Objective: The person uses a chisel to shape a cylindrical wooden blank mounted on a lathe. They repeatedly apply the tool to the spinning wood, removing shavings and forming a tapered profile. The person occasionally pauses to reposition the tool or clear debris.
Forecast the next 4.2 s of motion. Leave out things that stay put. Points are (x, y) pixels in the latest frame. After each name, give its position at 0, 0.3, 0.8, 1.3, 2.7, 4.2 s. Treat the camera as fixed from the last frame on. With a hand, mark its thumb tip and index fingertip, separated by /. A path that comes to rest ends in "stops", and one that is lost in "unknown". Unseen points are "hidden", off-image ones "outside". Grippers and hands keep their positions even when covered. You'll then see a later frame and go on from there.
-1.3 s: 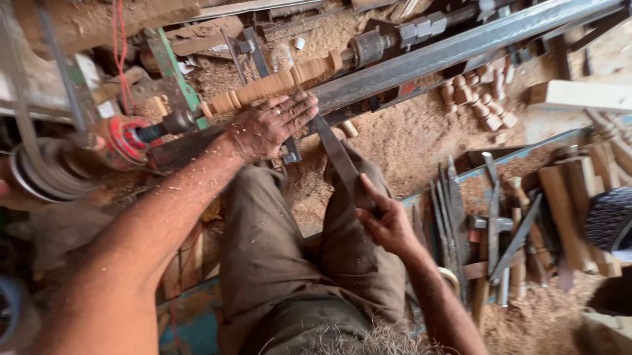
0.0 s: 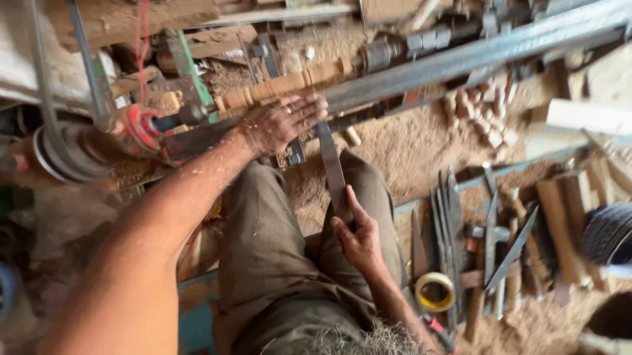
long flat steel chisel: (335, 176) (340, 170) (352, 165) (354, 162) (364, 159) (335, 168)
left hand: (288, 138)/(323, 108) (289, 145)/(328, 107) (298, 145)/(336, 107) (303, 137)/(335, 103) (301, 138)/(338, 101) (290, 123)/(311, 108)
right hand: (333, 218)/(348, 185) (339, 213)/(354, 181) (357, 214)/(369, 180) (361, 209)/(372, 174) (374, 203)/(381, 168) (346, 216)/(353, 179)

